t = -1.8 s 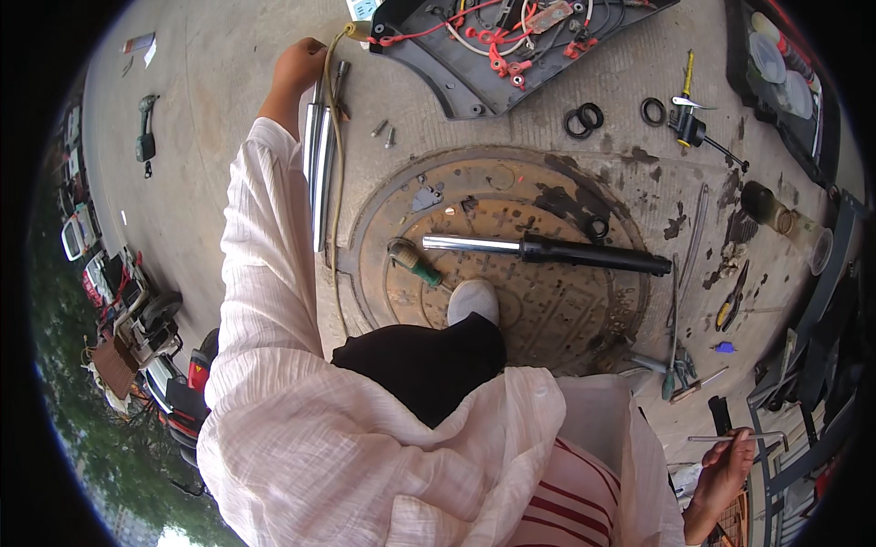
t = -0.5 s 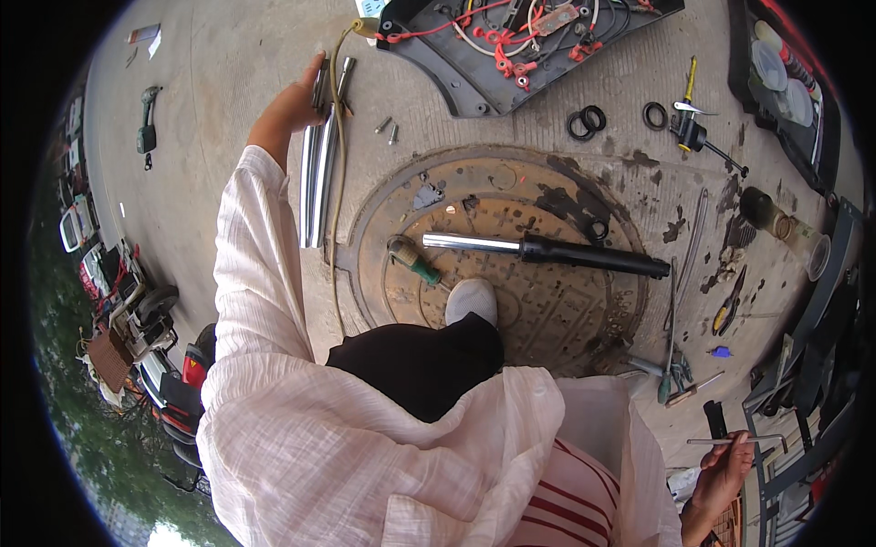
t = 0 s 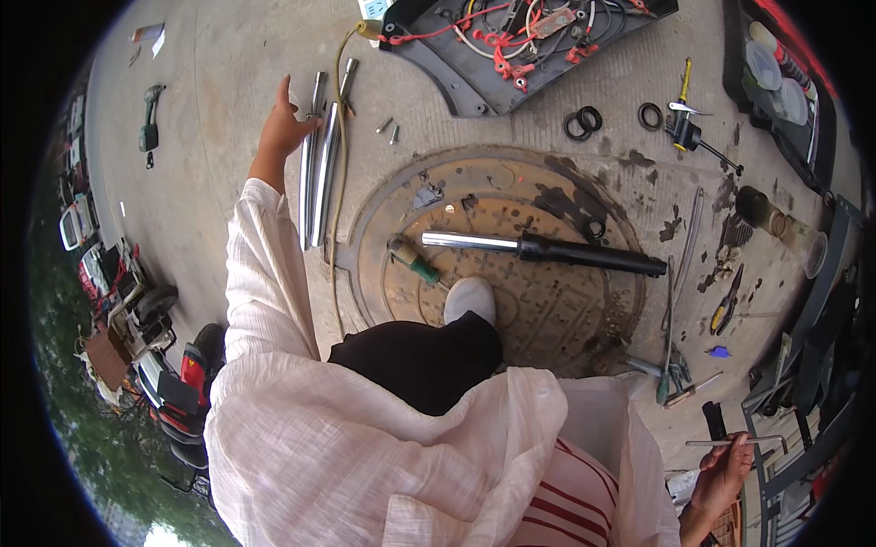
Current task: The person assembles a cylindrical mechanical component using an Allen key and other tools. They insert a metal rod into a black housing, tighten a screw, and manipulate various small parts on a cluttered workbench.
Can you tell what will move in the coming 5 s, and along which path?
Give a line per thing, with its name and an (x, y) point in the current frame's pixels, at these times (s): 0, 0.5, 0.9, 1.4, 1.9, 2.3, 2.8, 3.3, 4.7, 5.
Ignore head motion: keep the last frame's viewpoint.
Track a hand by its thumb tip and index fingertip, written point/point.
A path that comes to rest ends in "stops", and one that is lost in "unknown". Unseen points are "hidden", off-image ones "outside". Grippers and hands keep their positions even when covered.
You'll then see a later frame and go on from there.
chrome fork tube: (308, 159) (308, 159) (308, 159) (308, 159) (308, 159) (312, 153) (307, 152) (313, 157) (306, 174) (291, 182)
chrome fork tube: (326, 155) (326, 155) (326, 155) (326, 155) (330, 152) (332, 146) (319, 160) (325, 167) (314, 168) (301, 165)
long silver Allen key: (734, 440) (743, 442) (754, 452) (756, 452) (754, 451) (754, 450) (754, 441) (751, 446) (750, 437) (749, 432)
left hand: (313, 118)/(285, 80) (397, 184)/(370, 155) (388, 205)/(363, 184) (384, 167)/(377, 200) (326, 194)/(312, 197) (334, 183)/(323, 182) (323, 206)/(292, 185) (309, 203)/(304, 185) (324, 194)/(317, 187) (313, 178)/(318, 155)
right hand: (748, 436)/(736, 438) (754, 437)/(743, 437) (766, 452)/(757, 445) (764, 452)/(758, 447) (766, 451)/(756, 445) (764, 450)/(756, 445) (764, 440)/(756, 436) (762, 445)/(755, 440) (760, 434)/(752, 430) (760, 430)/(751, 427)

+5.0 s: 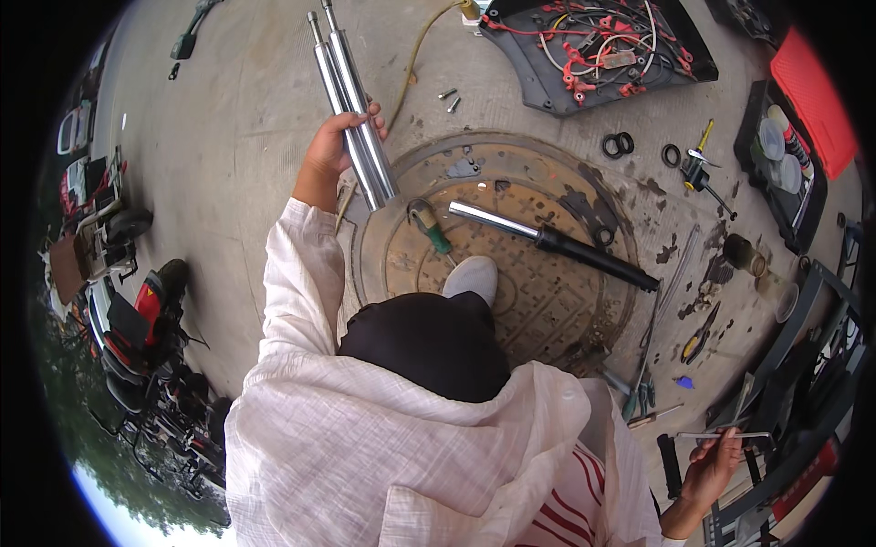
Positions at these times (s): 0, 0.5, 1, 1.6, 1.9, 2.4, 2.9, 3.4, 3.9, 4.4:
chrome fork tube: (341, 114) (339, 110) (313, 82) (315, 89) (320, 94) stops
chrome fork tube: (356, 103) (353, 101) (323, 83) (328, 83) (331, 95) stops
black fork leg with chrome tube: (558, 242) (558, 242) (558, 242) (558, 242) (558, 242) (558, 242) (556, 236) (565, 243) (552, 234) (616, 267)
long silver Allen key: (724, 435) (722, 427) (723, 419) (731, 418) (732, 433) (728, 416) (702, 378) (706, 368) (701, 367) (707, 378)
left hand: (362, 118)/(372, 100) (354, 103)/(360, 88) (329, 106)/(305, 81) (349, 105)/(325, 91) (503, 171)/(507, 154) (560, 210)/(574, 196) (616, 276)/(629, 247) (645, 250)/(635, 244) (610, 275)/(620, 255) (661, 323)/(664, 311)
right hand: (735, 432)/(726, 431) (733, 424)/(725, 424) (732, 413)/(722, 415) (740, 412)/(730, 414) (740, 426)/(731, 428) (728, 410)/(719, 411) (701, 373)/(693, 375) (705, 364)/(697, 366) (697, 365)/(691, 367) (694, 384)/(689, 386)

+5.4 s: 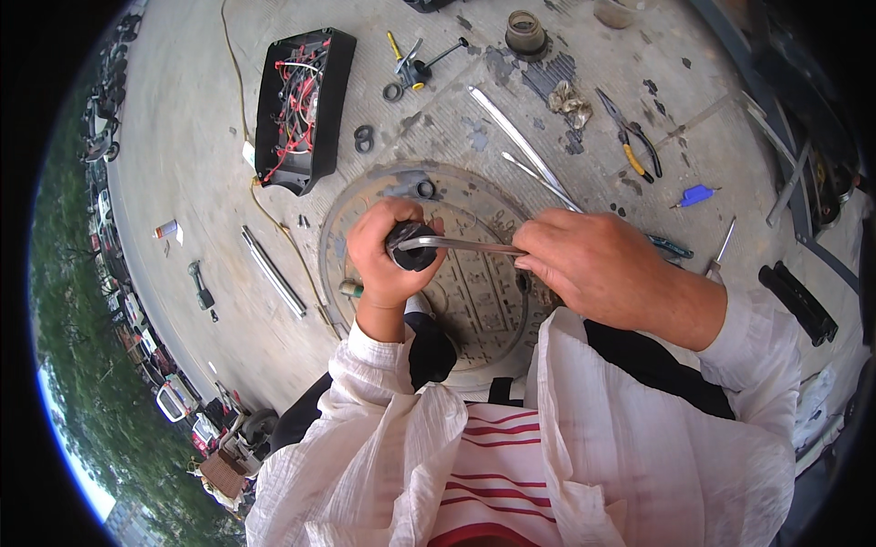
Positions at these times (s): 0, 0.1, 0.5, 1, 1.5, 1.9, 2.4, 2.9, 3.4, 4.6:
black fork leg with chrome tube: (409, 245) (406, 245) (416, 242) (421, 241) (408, 240) (415, 233) (447, 214) (445, 211) (443, 236) (420, 244)
long silver Allen key: (479, 246) (477, 246) (591, 137) (567, 216) (534, 241) (521, 219) (562, 176) (606, 172) (584, 169) (522, 150)
left hand: (431, 226)/(415, 222) (433, 224)/(414, 220) (442, 222)/(421, 218) (461, 226)/(433, 218) (466, 229)/(429, 215) (475, 225)/(441, 207) (486, 210)/(461, 199) (494, 213)/(488, 187) (499, 226)/(490, 199) (469, 216)/(452, 197)
right hand: (529, 266)/(535, 251) (532, 265)/(537, 250) (546, 182)/(523, 172) (498, 241)/(499, 224) (489, 259)/(476, 232) (482, 240)/(486, 217) (517, 205)/(511, 197) (561, 188)/(548, 184) (554, 183)/(542, 185) (489, 167)/(489, 176)

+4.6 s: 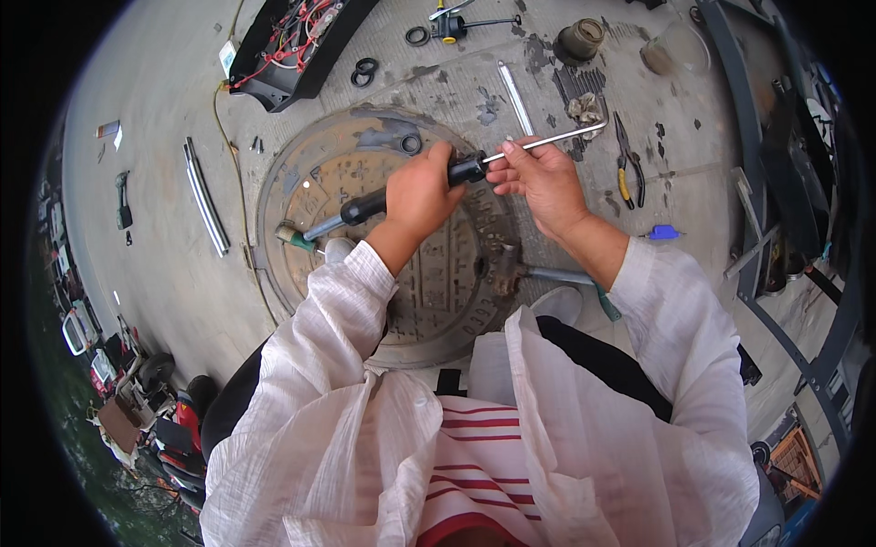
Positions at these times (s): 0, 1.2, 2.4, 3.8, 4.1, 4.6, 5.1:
black fork leg with chrome tube: (386, 200) (366, 227) (383, 222) (361, 214) (361, 213) (394, 194) (362, 214)
long silver Allen key: (546, 141) (502, 172) (522, 181) (482, 136) (484, 137) (485, 141) (484, 145)
short green-handled screwdriver: (304, 243) (304, 243) (313, 300) (284, 181) (289, 173) (327, 170) (333, 142)
left hand: (458, 185)/(448, 160) (433, 216)/(427, 194) (293, 311)/(287, 298) (272, 191)/(272, 171) (274, 183)/(279, 166) (303, 182)/(310, 164) (314, 136)/(320, 128)
right hand: (509, 144)/(501, 152) (471, 178)/(465, 186) (490, 179)/(485, 190) (444, 148)/(436, 152) (445, 150)/(438, 155) stops

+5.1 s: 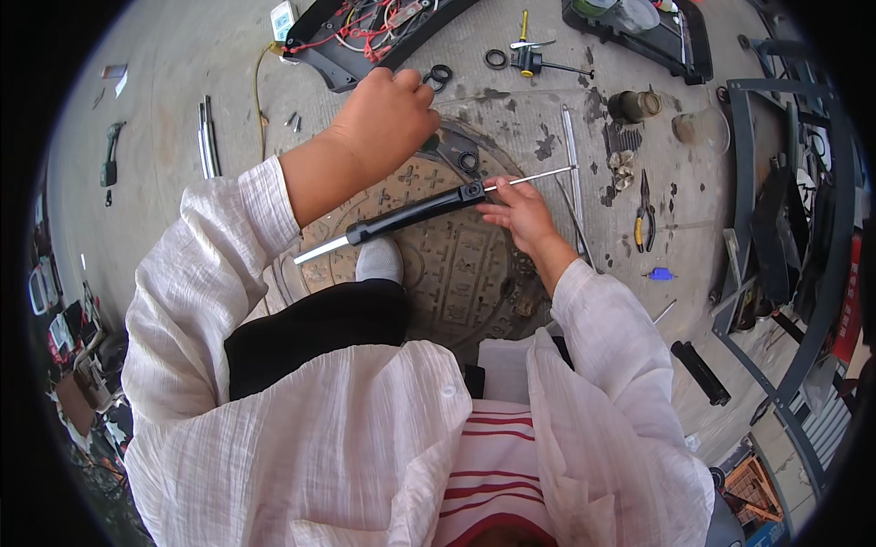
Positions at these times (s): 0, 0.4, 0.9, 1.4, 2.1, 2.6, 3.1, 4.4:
black fork leg with chrome tube: (397, 219) (392, 220) (392, 249) (407, 243) (421, 235) stops
long silver Allen key: (532, 176) (525, 188) (514, 211) stops
short green-handled screwdriver: (433, 145) (432, 130) (419, 153) (421, 152) (429, 167) (429, 157) (426, 160) (421, 154)
long green-handled screwdriver: (576, 226) (576, 226) (576, 226) (576, 226) (592, 247) (589, 238) (589, 237) (630, 239)
left hand: (402, 131)/(409, 125) (415, 129)/(425, 111) (405, 155)/(417, 137) (407, 162)/(420, 139) (426, 167)/(428, 134) (443, 122)/(431, 89) (433, 108)/(414, 81) (428, 117)/(418, 85)
right hand: (501, 179)/(489, 183) (493, 187)/(483, 193) (484, 213)/(477, 220) (481, 217)/(479, 230) (598, 288)/(604, 284) (578, 303)/(582, 294) (590, 285)/(601, 274) (659, 291)/(666, 290)

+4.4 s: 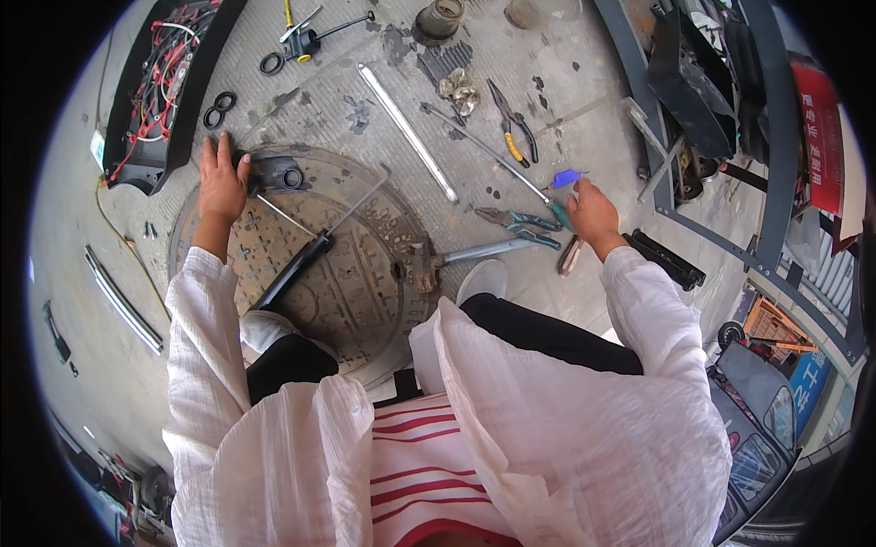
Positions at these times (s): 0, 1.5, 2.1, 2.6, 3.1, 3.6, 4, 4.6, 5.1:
long silver Allen key: (359, 205) (359, 205) (359, 205) (359, 205) (359, 205) (340, 211) (320, 211) (339, 205) (354, 209)
T-handle socket wrench: hidden hidden (459, 49) (346, 76) (342, 98) (309, 148) (279, 125) (304, 142) (348, 168)
left hand: (245, 155)/(223, 131) (248, 165)/(228, 129) (253, 137)/(220, 126) (255, 136)/(222, 125) (271, 144)/(258, 139) (273, 149)/(260, 156) (272, 136)/(261, 150) stops
right hand: (571, 196)/(580, 190) (583, 357)/(585, 358) (455, 68)/(455, 65) (356, 100)/(365, 100) (355, 129)/(353, 113) (321, 115)/(327, 113) (294, 82)/(230, 70) (294, 129)/(339, 140) (358, 203)/(394, 205)

